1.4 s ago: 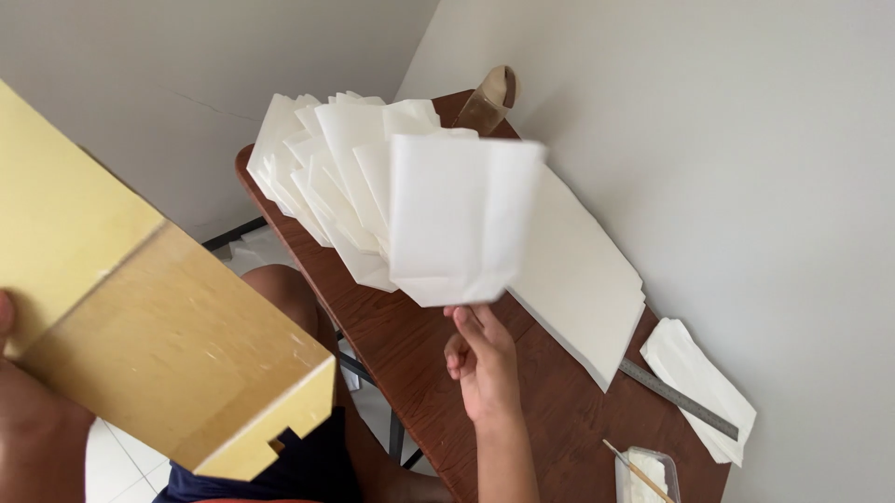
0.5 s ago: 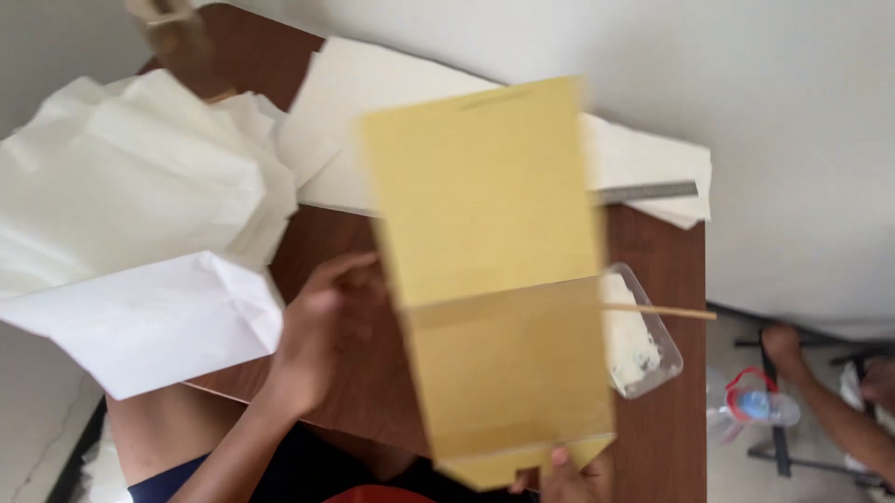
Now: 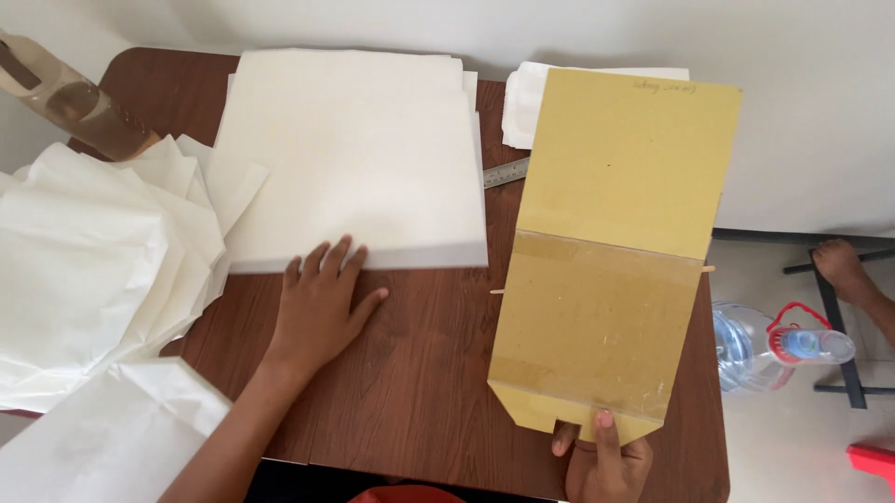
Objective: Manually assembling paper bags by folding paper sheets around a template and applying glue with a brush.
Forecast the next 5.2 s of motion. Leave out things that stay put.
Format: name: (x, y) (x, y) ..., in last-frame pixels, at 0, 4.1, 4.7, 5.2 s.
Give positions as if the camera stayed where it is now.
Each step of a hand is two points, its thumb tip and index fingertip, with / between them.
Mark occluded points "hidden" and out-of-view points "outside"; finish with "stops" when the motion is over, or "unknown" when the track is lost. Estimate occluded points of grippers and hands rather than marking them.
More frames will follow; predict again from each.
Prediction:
yellow cardboard template: (613, 251) (395, 299) (365, 282) (381, 282)
white paper sheet: (352, 161) (297, 356) (300, 370) (307, 361)
left hand: (380, 290)/(360, 248) (311, 389)/(301, 372) (278, 384)/(267, 349) (282, 385)/(270, 340)
right hand: (603, 412)/(594, 392) (438, 469)/(445, 426) (381, 415)/(381, 377) (395, 420)/(390, 378)

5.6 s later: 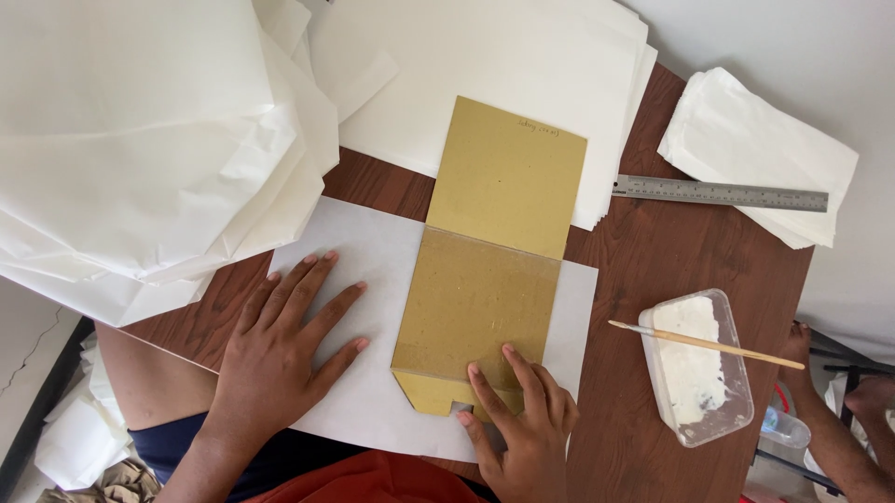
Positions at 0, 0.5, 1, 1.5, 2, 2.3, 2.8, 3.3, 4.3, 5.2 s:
yellow cardboard template: (491, 258) (492, 255) (486, 260) (492, 229) stops
white paper sheet: (399, 321) (399, 321) (386, 338) (489, 353) (494, 358) (487, 359) stops
left hand: (365, 339)/(361, 284) (301, 346)/(291, 329) (319, 443)/(307, 435) (481, 470)/(473, 459) (499, 470)/(483, 457) (491, 475)/(472, 460) (461, 399)/(485, 335) (465, 405)/(492, 339) (476, 349)/(514, 302) (488, 337)/(510, 304)
right hand: (464, 410)/(471, 369) (466, 409)/(472, 366) (466, 412)/(475, 367) (551, 420)/(557, 375) (578, 431)/(569, 421) (526, 432)/(523, 398) (519, 425)/(523, 396) (516, 422)/(520, 395) (513, 435)/(501, 407) (522, 400)/(529, 375)

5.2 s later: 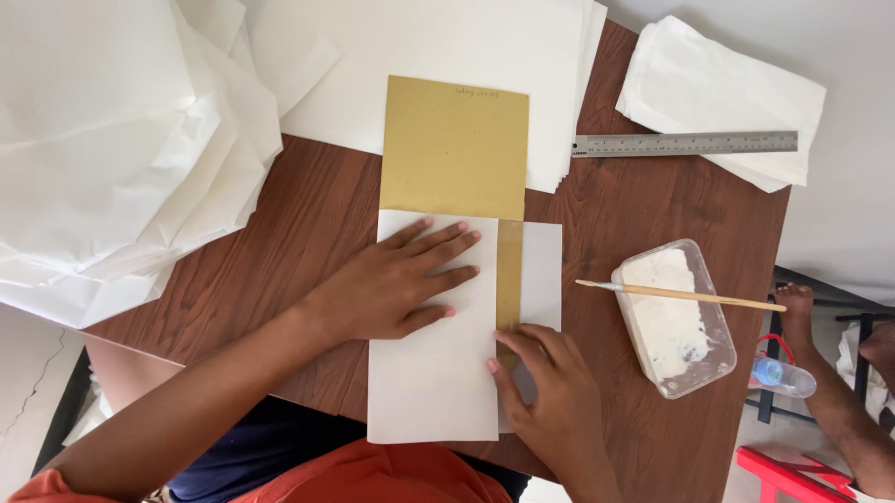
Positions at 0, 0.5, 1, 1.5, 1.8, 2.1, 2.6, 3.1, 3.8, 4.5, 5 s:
white paper sheet: (459, 330) (461, 329) (460, 330) (458, 328) (458, 328) (456, 334) (465, 336) (464, 336) (441, 329) (428, 326) (425, 326)
left hand: (453, 304)/(474, 270) (455, 311)/(476, 270) (456, 308)/(475, 265) (431, 275)/(473, 265) (433, 272)/(474, 261) (437, 294)/(472, 263) (461, 320)/(470, 267) (450, 289)/(497, 243) (460, 258)/(502, 228) (465, 255)/(500, 216) (466, 252)/(477, 238)
right hand: (491, 361)/(498, 336) (513, 369)/(508, 331) (505, 374)/(510, 337) (408, 435)/(397, 373) (379, 498)/(360, 394) outside/(353, 422) (535, 399)/(572, 369) (523, 390)/(569, 356) (508, 429)/(504, 388) (470, 418)/(478, 372) (460, 446)/(467, 384)

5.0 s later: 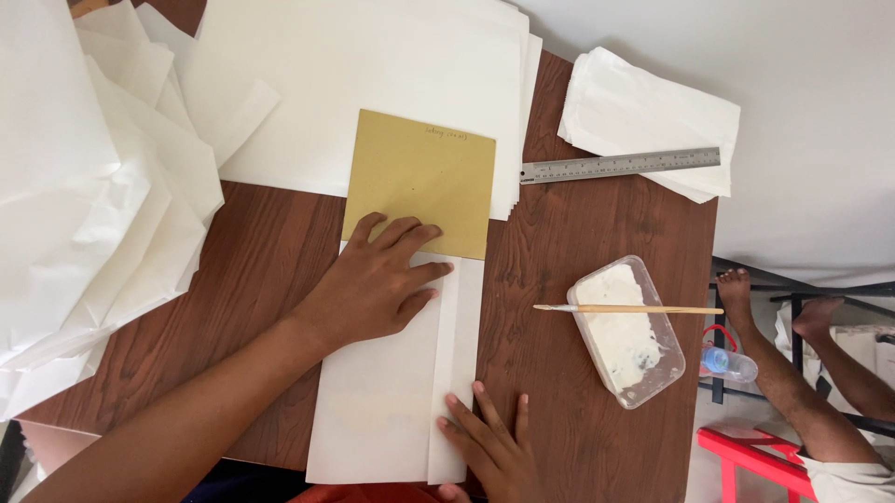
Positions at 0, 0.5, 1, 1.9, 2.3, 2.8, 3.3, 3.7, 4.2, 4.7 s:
left hand: (431, 287)/(440, 272) (436, 288)/(440, 259) (451, 307)/(445, 274) (457, 311)/(472, 253) (454, 306)/(469, 253) (454, 306)/(470, 251) (452, 306)/(472, 270) (455, 308)/(452, 271) (450, 301)/(450, 270) (453, 309)/(444, 281)
right hand: (441, 486)/(442, 420) (464, 379)/(466, 320) (450, 370)/(454, 313) (458, 424)/(450, 379) (426, 456)/(430, 377) outside/(378, 469) outside/(287, 497) (458, 406)/(456, 365) (421, 454)/(423, 381) (453, 480)/(441, 431)

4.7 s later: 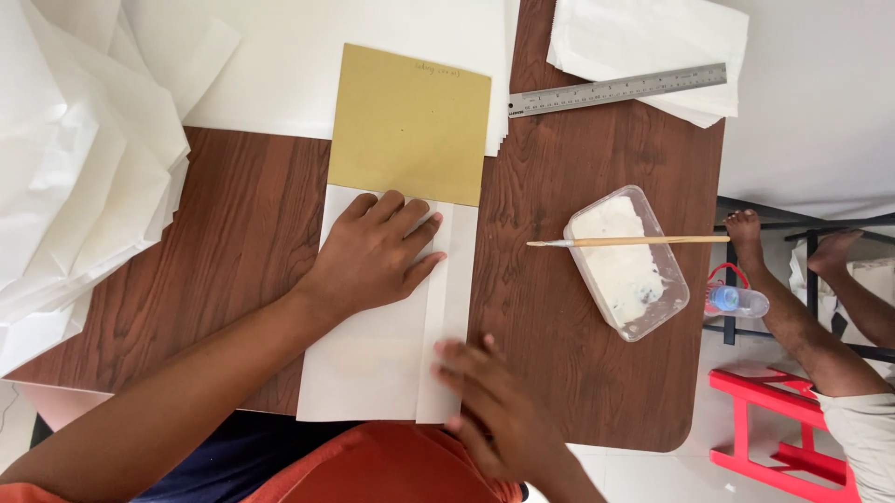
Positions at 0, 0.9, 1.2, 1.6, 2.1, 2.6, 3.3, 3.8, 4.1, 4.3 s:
white paper sheet: (389, 313) (389, 320) (409, 323) stops
wooden glue brush: (628, 240) (628, 240) (628, 240) (628, 240) (628, 240) (610, 239) (777, 266) (773, 310) (776, 299) (783, 302)
left hand: (442, 250)/(430, 222) (407, 236)/(438, 213) (412, 236)/(428, 230) (420, 243)/(428, 231) (431, 263)/(448, 238) (414, 279)/(469, 290) (426, 276)/(489, 283) (438, 265)/(488, 279) (449, 270)/(490, 278) (461, 289)/(488, 282)
right hand: (449, 414)/(435, 368) (441, 418)/(456, 392) (489, 413)/(496, 385) (495, 417)/(498, 390) (523, 390)/(517, 378) (736, 231)/(680, 267) outside/(858, 296) (885, 383)/(829, 356) (886, 368)/(831, 351) outside/(841, 345)

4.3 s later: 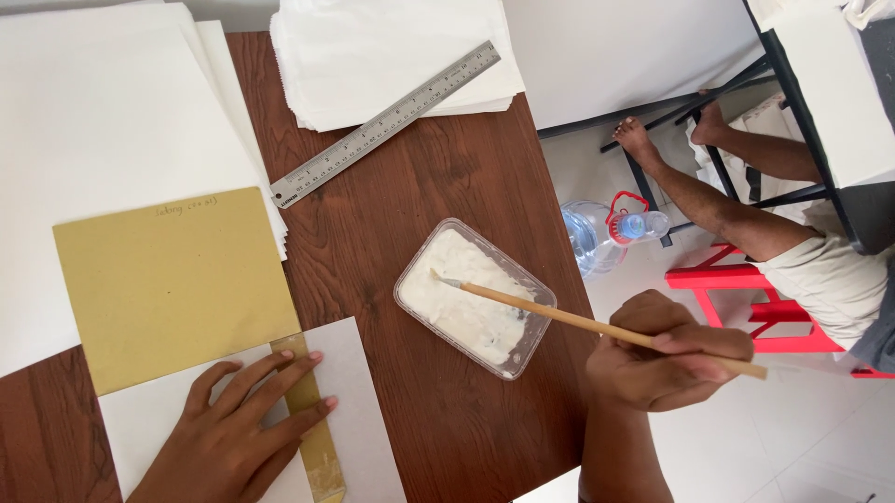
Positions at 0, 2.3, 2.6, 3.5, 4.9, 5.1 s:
wooden glue brush: (594, 326) (466, 420) (481, 432) (464, 447) (504, 409) (490, 434)
left hand: (304, 430)/(330, 405) (308, 435)/(324, 389) (307, 436)/(324, 389) (310, 431)/(324, 390) (315, 429)/(330, 387) (316, 430)/(332, 386)
right hand: (715, 359)/(672, 337) (564, 430)/(571, 450) (577, 419)/(589, 449) (552, 436)/(571, 448) (642, 470)/(613, 417) (613, 473)/(580, 427)

